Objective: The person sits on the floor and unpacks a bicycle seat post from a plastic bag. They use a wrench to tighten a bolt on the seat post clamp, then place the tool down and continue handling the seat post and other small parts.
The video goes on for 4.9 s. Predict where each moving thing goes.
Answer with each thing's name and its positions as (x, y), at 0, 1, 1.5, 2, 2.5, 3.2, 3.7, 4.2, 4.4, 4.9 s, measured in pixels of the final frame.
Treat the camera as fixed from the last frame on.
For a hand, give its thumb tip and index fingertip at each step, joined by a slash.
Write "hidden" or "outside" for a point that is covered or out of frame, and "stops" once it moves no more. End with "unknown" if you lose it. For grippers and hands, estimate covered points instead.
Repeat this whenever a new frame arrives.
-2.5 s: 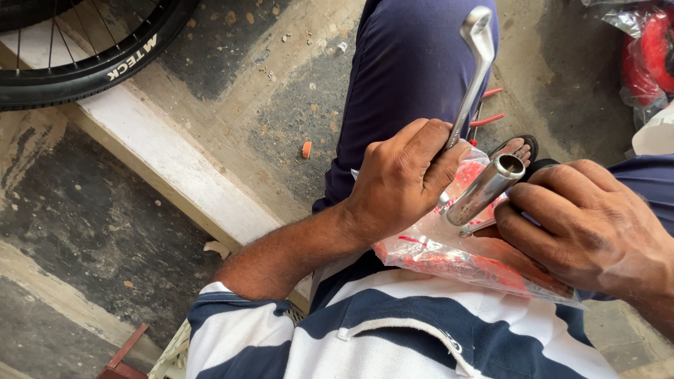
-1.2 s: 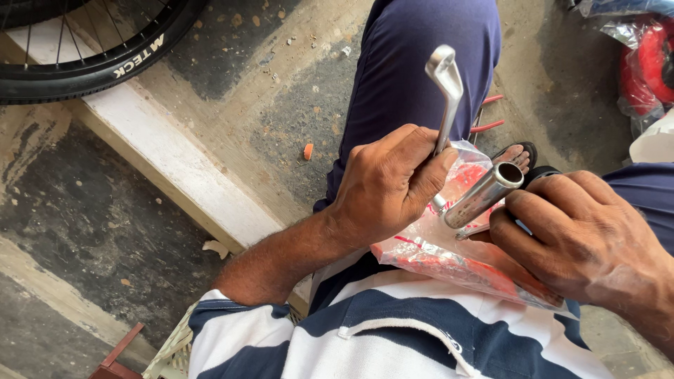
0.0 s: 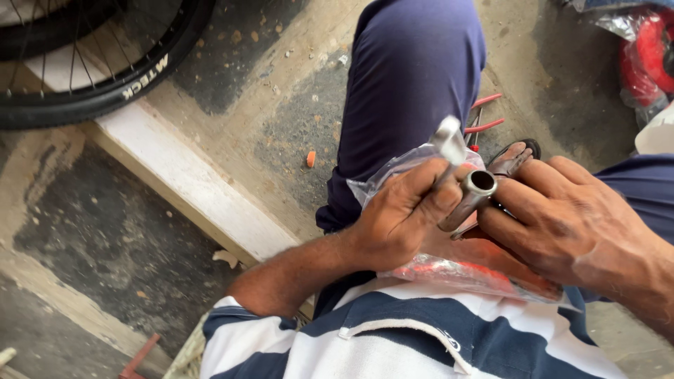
silver offset ring wrench: (444, 168) (439, 167) (425, 180) (431, 155) (452, 160) (443, 156) (532, 97) outside (541, 14) (529, 87)
small flat silver spanner: (467, 228) (473, 233) (478, 222) (483, 210) (475, 227) (463, 253) (474, 127) hidden hidden hidden
red bicycle seat with chrome post in plastic bag: (453, 237) (459, 233) (445, 226) (459, 230) (461, 221) (448, 224) (452, 216) (499, 172) (519, 182) (540, 168)
left hand: (453, 196)/(454, 195) (461, 221)/(432, 205) (449, 227)/(432, 208) (446, 219)/(424, 202) (454, 220)/(435, 205) (439, 219)/(432, 197) (454, 107)/(442, 117) (485, 8)/(468, 35) (486, 40)/(466, 57) (477, 104)/(479, 78)
right hand: (506, 235)/(481, 210) (521, 252)/(501, 226) (482, 263)/(480, 241) (500, 221)/(495, 195) (485, 265)/(483, 239) (521, 269)/(491, 227) (454, 199)/(475, 183) (509, 178)/(510, 172) (527, 184)/(533, 177) (493, 88)/(483, 95)

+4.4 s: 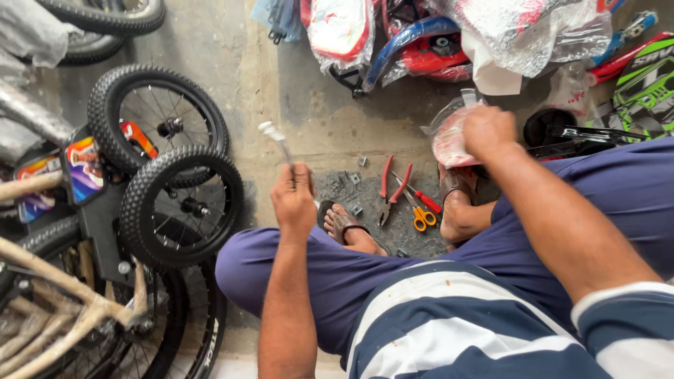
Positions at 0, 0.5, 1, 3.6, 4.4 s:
silver offset ring wrench: (289, 160) (364, 124) (395, 155) (402, 148) (402, 148)
red bicycle seat with chrome post in plastic bag: (455, 137) (455, 115) stops
flat red part in bubble wrap: (537, 29) (537, 29) (537, 29) (616, 4) (571, 32)
white bag with red markings: (495, 72) (495, 72) (495, 72) (495, 72) outside
left hand: (302, 163)/(308, 175) (349, 173)/(334, 159) (352, 178)/(337, 161) (347, 177)/(331, 157) (341, 178)/(326, 160)
right hand: (458, 136)/(457, 125) (359, 131)/(363, 136) (392, 145)/(400, 136) (649, 61)/(672, 23) (440, 27)/(439, 5)

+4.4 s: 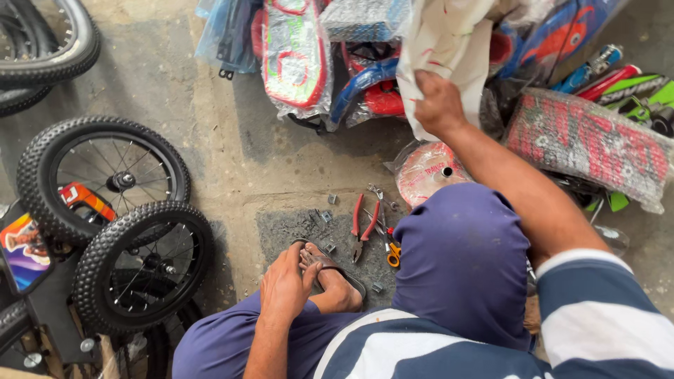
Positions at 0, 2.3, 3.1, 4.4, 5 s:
white bag with red markings: (444, 58) (617, 101) (603, 130) stops
left hand: (318, 265)/(301, 244) (325, 267)/(306, 244) (322, 267)/(304, 237) (326, 268)/(311, 242) (295, 316)/(301, 272)
right hand: (416, 94)/(414, 72) (605, 82)/(644, 58) (489, 21)/outside (486, 54)/(496, 25) (367, 334)/(356, 330)

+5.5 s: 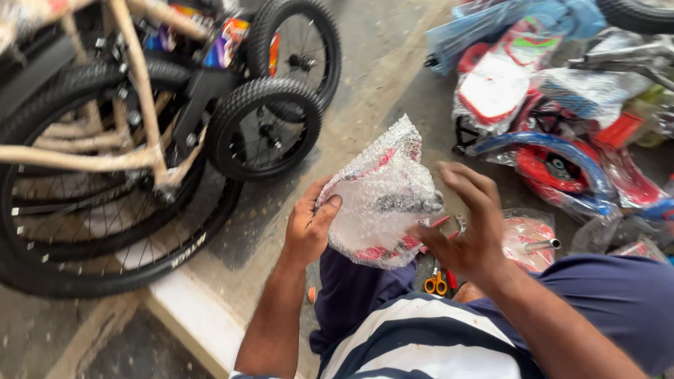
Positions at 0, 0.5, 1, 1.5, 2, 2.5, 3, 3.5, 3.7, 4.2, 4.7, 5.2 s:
bubble-wrapped bicycle seat with black post: (377, 200) (355, 206) (341, 209) (335, 212) (345, 218) (348, 211) (334, 201) (343, 194) (336, 196) (335, 195) (335, 195) (347, 210)
left hand: (338, 200)/(342, 179) (381, 221)/(357, 197) (385, 209)/(360, 188) (394, 205)/(373, 190) (398, 204)/(381, 185) (377, 209)/(371, 170) (353, 206)/(342, 187) (349, 203)/(328, 182) (350, 214)/(328, 193) (326, 209)/(319, 202) (345, 225)/(331, 190) (356, 220)/(338, 202)
right hand: (413, 225)/(435, 195) (372, 224)/(378, 193) (381, 216)/(374, 205) (377, 219)/(376, 197) (374, 222)/(374, 206) (363, 211)/(365, 176) (365, 215)/(357, 207) (374, 236)/(358, 223) (368, 232)/(356, 212) (369, 212)/(342, 183) (361, 223)/(349, 207) (353, 195)/(343, 195)

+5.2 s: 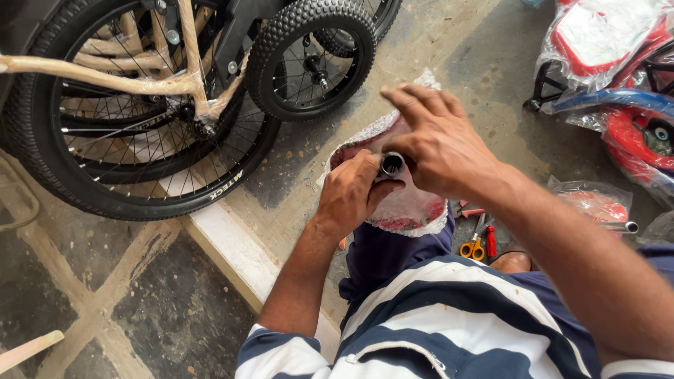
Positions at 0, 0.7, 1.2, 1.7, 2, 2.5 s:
bubble-wrapped bicycle seat with black post: (392, 174) (381, 162) (450, 136) (458, 187) (470, 171) (469, 171)
left hand: (400, 186)/(382, 163) (385, 172)/(373, 147) (469, 158)/(459, 137) (481, 187)/(469, 176) (485, 181)/(477, 161) (502, 181)/(498, 159)
right hand: (400, 158)/(388, 156) (568, 170)/(574, 136) (625, 342)/(637, 343) (577, 335)/(586, 334) outside (502, 355)/(514, 353)

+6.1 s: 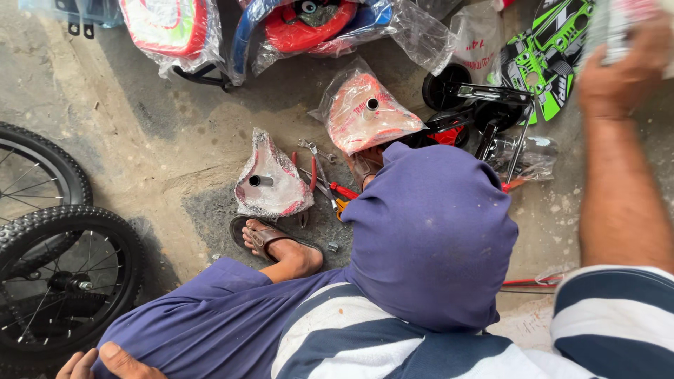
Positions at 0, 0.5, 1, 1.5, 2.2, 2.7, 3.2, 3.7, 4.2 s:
flat red part in bubble wrap: (627, 26) (445, 135) stops
clear plastic bag with red print: (476, 42) (500, 25) outside (234, 213) (216, 201) (289, 216) (240, 193) (255, 199) (252, 203)
left hand: (106, 348)/(97, 354) (142, 328)/(131, 333) (147, 280)/(133, 281) (199, 231)/(197, 216) (167, 238)/(123, 245) (288, 226)/(267, 199) (198, 234)/(199, 213) (226, 219)/(198, 204) (232, 211)/(204, 197)
right hand: (601, 53)/(629, 20) (500, 130)/(500, 121) (433, 63)/(434, 44) (256, 256)/(231, 211) (281, 174)/(287, 160) (269, 182)/(281, 172) (296, 130)/(285, 136) (280, 189)/(270, 184) (268, 193)/(263, 185)

